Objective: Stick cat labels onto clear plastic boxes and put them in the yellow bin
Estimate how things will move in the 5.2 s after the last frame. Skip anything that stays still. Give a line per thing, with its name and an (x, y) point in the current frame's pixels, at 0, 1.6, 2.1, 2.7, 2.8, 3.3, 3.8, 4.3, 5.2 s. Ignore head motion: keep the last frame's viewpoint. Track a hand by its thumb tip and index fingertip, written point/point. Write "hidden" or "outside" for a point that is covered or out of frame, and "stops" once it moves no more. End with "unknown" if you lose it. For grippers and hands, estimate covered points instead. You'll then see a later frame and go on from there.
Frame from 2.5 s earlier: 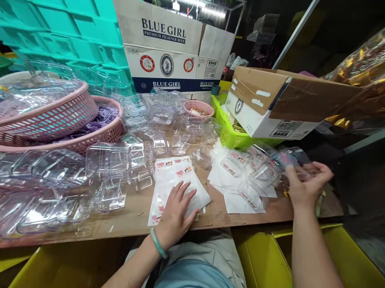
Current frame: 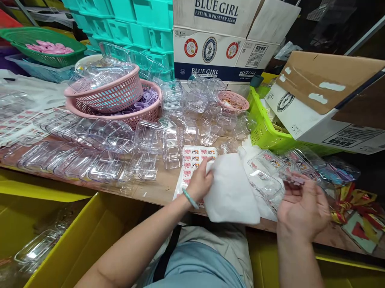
white label backing sheet: (231, 190) (203, 186) stops
cat label: (295, 183) (233, 136) (230, 141) (213, 177) (212, 177) (209, 178) stops
clear plastic box: hidden (216, 155) (209, 169) (206, 179) stops
left hand: (213, 174)/(214, 159) (212, 160)/(204, 144) (201, 170)/(198, 159) (201, 172)/(202, 168) (200, 172)/(201, 168) (200, 171)/(201, 168) (200, 171)/(202, 168) (200, 171)/(202, 168) (199, 175)/(191, 165)
right hand: (306, 182)/(300, 180) (220, 166)/(232, 135) (216, 162)/(232, 136) (216, 177)/(216, 177) (216, 176)/(216, 175) (213, 179)/(213, 177) (212, 179)/(213, 180) (212, 179)/(212, 180) (214, 183)/(224, 170)

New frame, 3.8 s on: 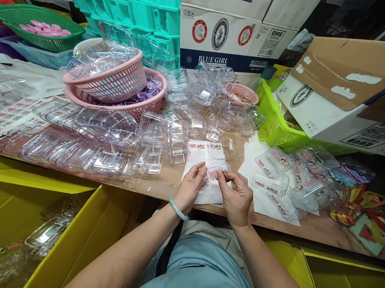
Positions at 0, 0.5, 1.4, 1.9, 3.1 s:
clear plastic box: (213, 175) (213, 175) (213, 173) (219, 199) (249, 215)
left hand: (207, 167)/(208, 164) (207, 166)/(208, 163) (206, 171)/(197, 160) (215, 175)/(216, 172) (256, 189)/(253, 187)
right hand: (219, 176)/(220, 176) (219, 175)/(220, 176) (222, 179)/(232, 166) (225, 161)/(227, 138) (265, 187)/(278, 172)

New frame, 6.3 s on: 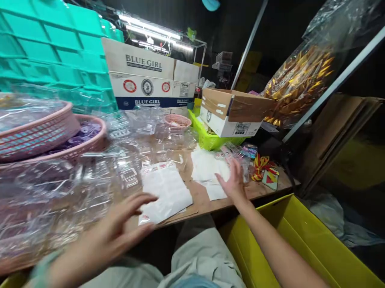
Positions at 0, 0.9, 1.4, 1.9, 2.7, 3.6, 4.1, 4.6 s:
bunch of labeled clear boxes: hidden (221, 159) (225, 168) (217, 170) (199, 173) outside hidden hidden
bunch of labeled clear boxes: hidden (252, 154) (242, 153) (247, 160) (242, 166) outside hidden hidden
left hand: (171, 214)/(178, 191) (224, 159)/(215, 150) (227, 164)/(221, 162) unknown
right hand: (217, 174)/(228, 160) (249, 159)/(263, 153) (238, 158)/(250, 148) (245, 163)/(252, 158) (234, 173)/(245, 160) outside unknown

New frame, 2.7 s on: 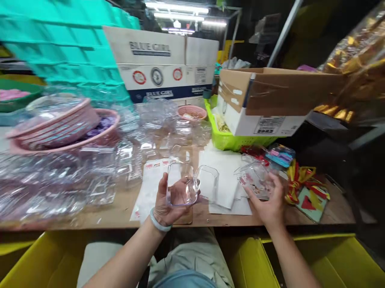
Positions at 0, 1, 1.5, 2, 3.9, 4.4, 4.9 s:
white label backing sheet: (154, 192) (154, 192) (154, 192) (154, 192) (154, 192) (154, 192) (164, 185)
bunch of labeled clear boxes: (188, 184) outside hidden hidden hidden hidden hidden
bunch of labeled clear boxes: (257, 179) outside hidden hidden hidden hidden hidden
left hand: (164, 172)/(189, 179) outside unknown
right hand: (244, 187)/(264, 171) outside unknown

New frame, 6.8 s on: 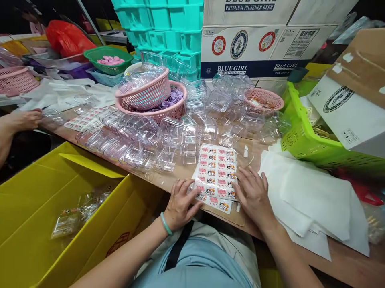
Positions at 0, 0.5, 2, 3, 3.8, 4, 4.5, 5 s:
full sheet of cat labels: (217, 174) (218, 174) (220, 177) (220, 175) (224, 171) (224, 171) (226, 172) (219, 168)
cat label: hidden hidden hidden (206, 198) (224, 197) (225, 196) (234, 193) (230, 184)
left hand: (199, 202)/(201, 190) (208, 196)/(208, 181) (214, 178)/(217, 166) (208, 196)/(204, 204) (228, 195)/(227, 204) (227, 193)/(226, 203) (223, 193)/(218, 203) (231, 182)/(233, 185)
right hand: (236, 183)/(233, 174) (224, 196)/(223, 181) (244, 166)/(255, 150) (214, 211)/(209, 199) (228, 200)/(224, 194) (225, 203)/(225, 193) (239, 193)/(236, 192) (233, 194)/(237, 175)

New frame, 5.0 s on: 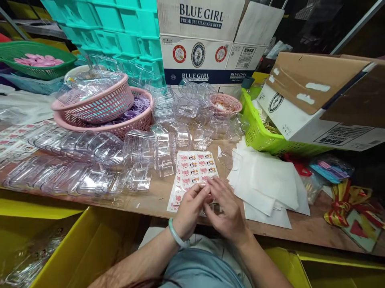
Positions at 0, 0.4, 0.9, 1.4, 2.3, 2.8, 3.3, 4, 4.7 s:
cat label: (209, 190) (246, 144) (220, 168) (202, 186) (197, 192) (203, 191) (260, 175) stops
clear plastic box: hidden hidden (210, 170) (192, 190) (189, 193) (200, 192) (263, 173) stops
left hand: (210, 189)/(212, 190) (224, 182)/(220, 171) (208, 175)/(203, 163) (195, 178)/(200, 175) (195, 179)/(202, 178) (207, 192)/(203, 176) (207, 210)/(206, 204) (190, 212)/(185, 211) (187, 203)/(191, 210)
right hand: (213, 199)/(214, 180) (236, 160)/(243, 149) (215, 178)/(219, 162) (207, 183)/(207, 184) (202, 186)/(204, 191) (213, 188)/(232, 164) (259, 175)/(272, 161) (193, 212)/(187, 193) (189, 206)/(184, 201)

